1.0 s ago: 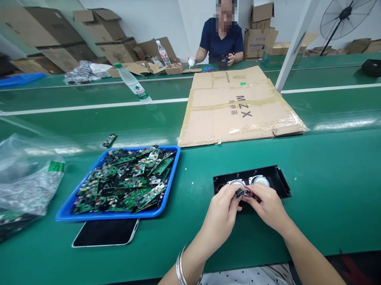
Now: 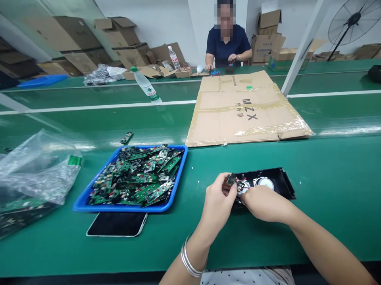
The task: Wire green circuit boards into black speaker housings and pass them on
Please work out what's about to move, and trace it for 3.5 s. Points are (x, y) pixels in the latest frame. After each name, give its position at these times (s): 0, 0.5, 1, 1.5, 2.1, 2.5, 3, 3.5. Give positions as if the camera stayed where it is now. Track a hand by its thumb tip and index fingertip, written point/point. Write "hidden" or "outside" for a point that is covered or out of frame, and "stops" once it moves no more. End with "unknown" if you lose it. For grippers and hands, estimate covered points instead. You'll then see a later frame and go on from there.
green circuit board: (230, 181) (234, 182) (233, 184) (237, 182) (242, 187) (243, 188) (246, 191) (243, 189)
left hand: (236, 184)/(237, 181) (238, 185)/(236, 183) (240, 185)/(237, 186) (242, 184)/(240, 184) (246, 190)/(244, 189) (249, 190)/(246, 191) (248, 196)/(249, 197) (245, 190)/(244, 178)
right hand: (251, 200)/(248, 206) (252, 196)/(254, 201) (258, 184)/(254, 187) (259, 183)/(256, 183) (256, 192)/(250, 194) (255, 192)/(251, 194) (251, 194)/(251, 188) (254, 195)/(254, 179)

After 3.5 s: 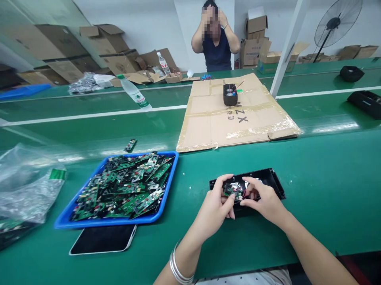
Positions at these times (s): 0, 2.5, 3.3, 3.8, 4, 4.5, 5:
black speaker housing: (230, 94) (225, 93) (225, 126) (243, 168) (238, 189) stops
green circuit board: (130, 146) hidden (129, 122) (83, 179) (88, 200) (168, 232) (195, 222)
right hand: (244, 198)/(244, 181) (225, 109)/(224, 100) (237, 126)/(234, 127) (235, 172)/(236, 174) (234, 196)/(234, 203) (222, 214)/(220, 223) (225, 210)/(223, 219)

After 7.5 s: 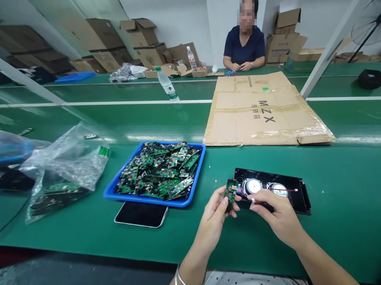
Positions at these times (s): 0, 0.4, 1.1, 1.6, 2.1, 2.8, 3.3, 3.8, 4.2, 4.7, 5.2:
green circuit board: (230, 194) (231, 207) (231, 212) (234, 211) (234, 211) (256, 199) (257, 191) (256, 193) (256, 193) (255, 195) (252, 192)
left hand: (228, 197)/(231, 190) (231, 208)/(229, 204) (234, 216)/(238, 198) (243, 215)/(241, 198) (250, 222)/(245, 197) (262, 199)/(256, 189) (259, 193)/(259, 184) (258, 194)/(261, 186) (259, 196)/(265, 190) (260, 195)/(265, 192) (256, 192)/(254, 189)
right hand: (253, 204)/(247, 201) (247, 199)/(244, 200) (244, 207)/(237, 207) (245, 211)/(237, 208) (245, 217)/(241, 216) (274, 192)/(268, 193) (266, 192)/(263, 195) (267, 193)/(265, 198) (266, 195)/(260, 188) (264, 195)/(260, 194) (291, 190)/(291, 181)

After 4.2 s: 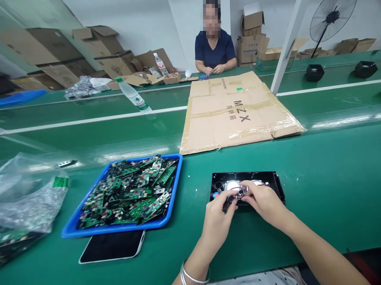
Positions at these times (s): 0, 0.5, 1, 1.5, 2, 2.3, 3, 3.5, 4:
left hand: (235, 199)/(240, 192) (235, 199)/(240, 194) (232, 196)/(231, 193) (233, 194)/(233, 190) (235, 194)/(238, 187) (237, 195)/(240, 188) (239, 200)/(244, 200) (239, 197)/(232, 200) (233, 183)/(234, 199)
right hand: (244, 196)/(239, 190) (242, 196)/(238, 196) (266, 186)/(266, 177) (249, 197)/(248, 202) (247, 194)/(245, 199) (246, 196)/(246, 202) (245, 197)/(241, 194) (252, 189)/(248, 186) (254, 194)/(252, 168)

